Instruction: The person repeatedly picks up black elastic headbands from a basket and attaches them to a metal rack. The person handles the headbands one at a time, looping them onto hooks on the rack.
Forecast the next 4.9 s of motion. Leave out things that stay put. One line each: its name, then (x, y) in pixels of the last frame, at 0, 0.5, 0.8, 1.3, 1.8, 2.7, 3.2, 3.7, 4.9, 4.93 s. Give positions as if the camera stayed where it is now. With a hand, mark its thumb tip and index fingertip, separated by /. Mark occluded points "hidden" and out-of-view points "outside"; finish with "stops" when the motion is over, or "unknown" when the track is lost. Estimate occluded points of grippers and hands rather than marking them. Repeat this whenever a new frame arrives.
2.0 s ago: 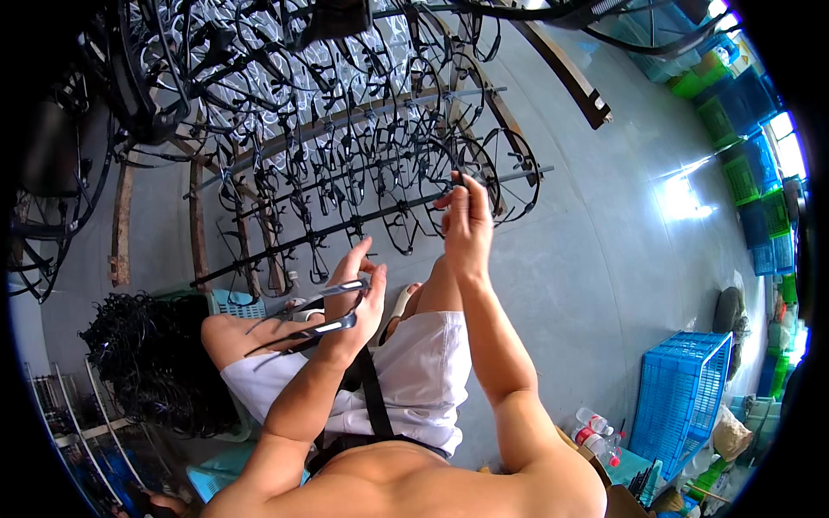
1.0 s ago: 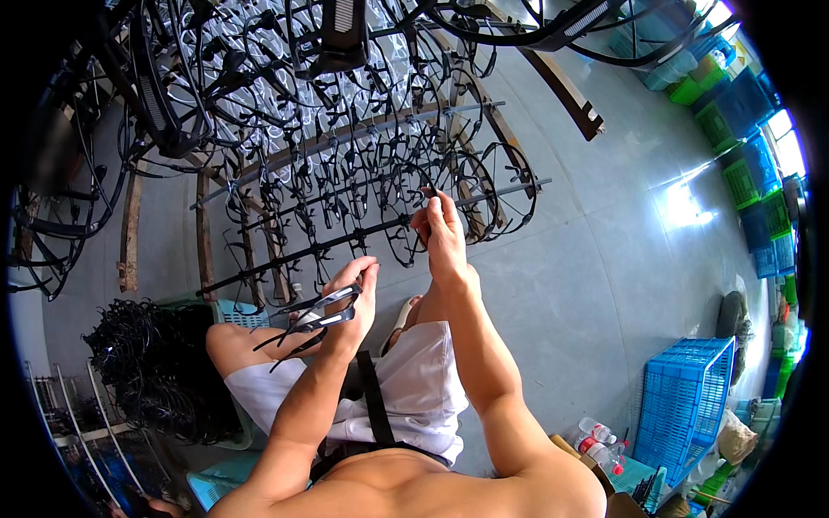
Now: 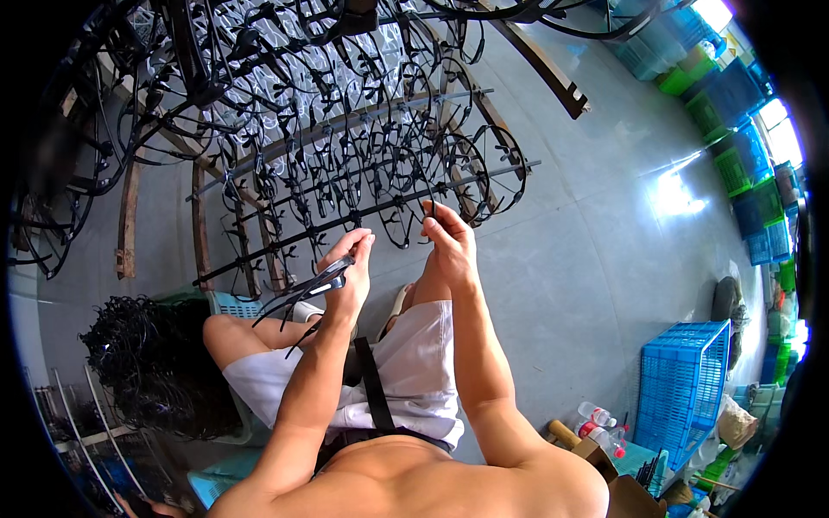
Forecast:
black headband: hidden hidden hidden (443, 250) (374, 190) (383, 199) (382, 196) (368, 207) stops
black headband: (317, 285) (318, 284) (303, 312) (277, 330) (289, 324) (285, 311) (282, 307) (374, 289) (342, 225) (337, 222)
left hand: (369, 235)/(365, 232) (371, 234)/(368, 230) (352, 265)/(361, 256) (310, 289)/(322, 273) (332, 272)/(327, 264) (330, 259)/(327, 251) (331, 258)/(327, 252) (284, 297)/(290, 277) (287, 271)/(281, 265) (286, 271)/(280, 265)
right hand: (427, 221)/(425, 204) (423, 214)/(423, 196) (397, 268)/(399, 238) (460, 226)/(447, 230) (374, 187)/(378, 180) (378, 236)/(384, 216) (376, 239)/(385, 217) (384, 280)/(368, 278) (336, 252)/(336, 235) (335, 250)/(336, 234)

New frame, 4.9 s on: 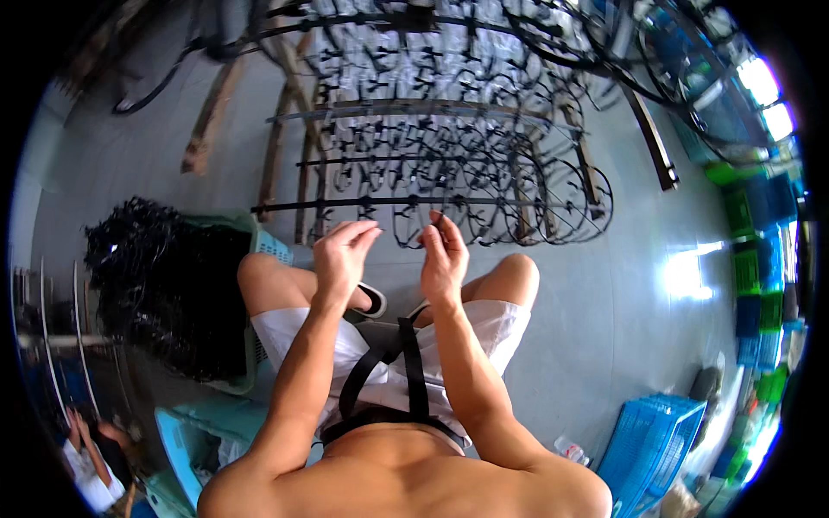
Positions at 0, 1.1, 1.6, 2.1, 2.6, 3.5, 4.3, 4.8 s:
bunch of black headbands: hidden (166, 317) (145, 319) (180, 310) (236, 325) (272, 274) (281, 257) (280, 255)
left hand: (376, 231)/(371, 223) (170, 329)/(153, 320) (137, 329)/(136, 323) (179, 337)/(166, 320) (185, 347)/(226, 276) (303, 263)/(298, 252) (321, 242)/(319, 242) (318, 237)/(315, 237)
right hand: (430, 228)/(432, 213) (194, 362)/(189, 326) (186, 333)/(186, 317) (194, 280)/(182, 288) (264, 317)/(258, 289) (404, 188)/(395, 204) (389, 185)/(382, 200) (388, 187)/(380, 202)

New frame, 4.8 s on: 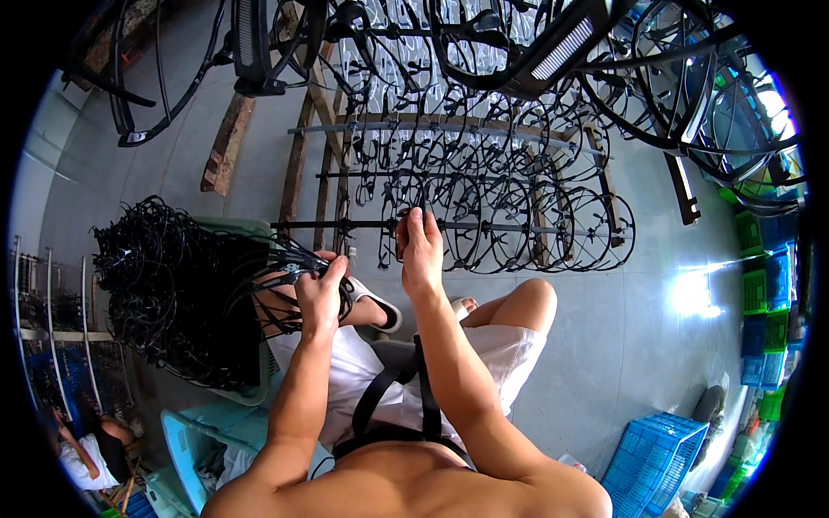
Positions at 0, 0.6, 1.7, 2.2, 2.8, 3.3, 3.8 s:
bunch of black headbands: (302, 275) (302, 276) (303, 302) (284, 327) (295, 285) stops
black headband: hidden hidden hidden (327, 272) (382, 227) (371, 218) (368, 241)
left hand: (342, 258)/(338, 257) (342, 259)/(338, 256) (313, 281)/(320, 277) (273, 329)/(291, 287) (344, 266)/(334, 253) (349, 266)/(346, 260) (348, 248)/(341, 252)
right hand: (416, 209)/(407, 224) (416, 210)/(406, 227) (344, 322)/(345, 297) (373, 271)/(363, 286) (386, 233)/(392, 206) (372, 218)/(372, 204) (365, 255)/(359, 235)

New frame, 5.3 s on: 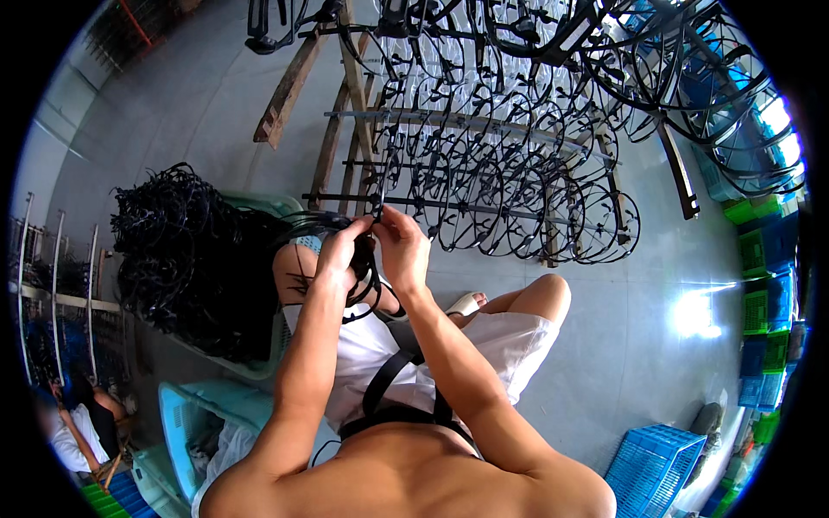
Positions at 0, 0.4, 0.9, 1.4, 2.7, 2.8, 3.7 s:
black metal rod with hooks: (470, 207) (470, 207) (477, 210) (485, 257) (490, 251) (492, 252) (443, 251)
bunch of black headbands: (330, 253) (249, 255) (294, 202) (276, 265) (190, 280) (189, 287) (235, 259)
left hand: (367, 217)/(366, 222) (298, 240)/(289, 233) (324, 201)/(321, 189) (315, 235)/(315, 220) (235, 274)/(227, 273) (223, 282)/(217, 288) (248, 213)/(261, 229)
right hand: (381, 227)/(386, 208) (549, 321)/(538, 311) (610, 237)/(613, 231) (622, 290)/(631, 299) (557, 258)/(559, 248) (561, 262)/(565, 249) (578, 316)/(578, 317)

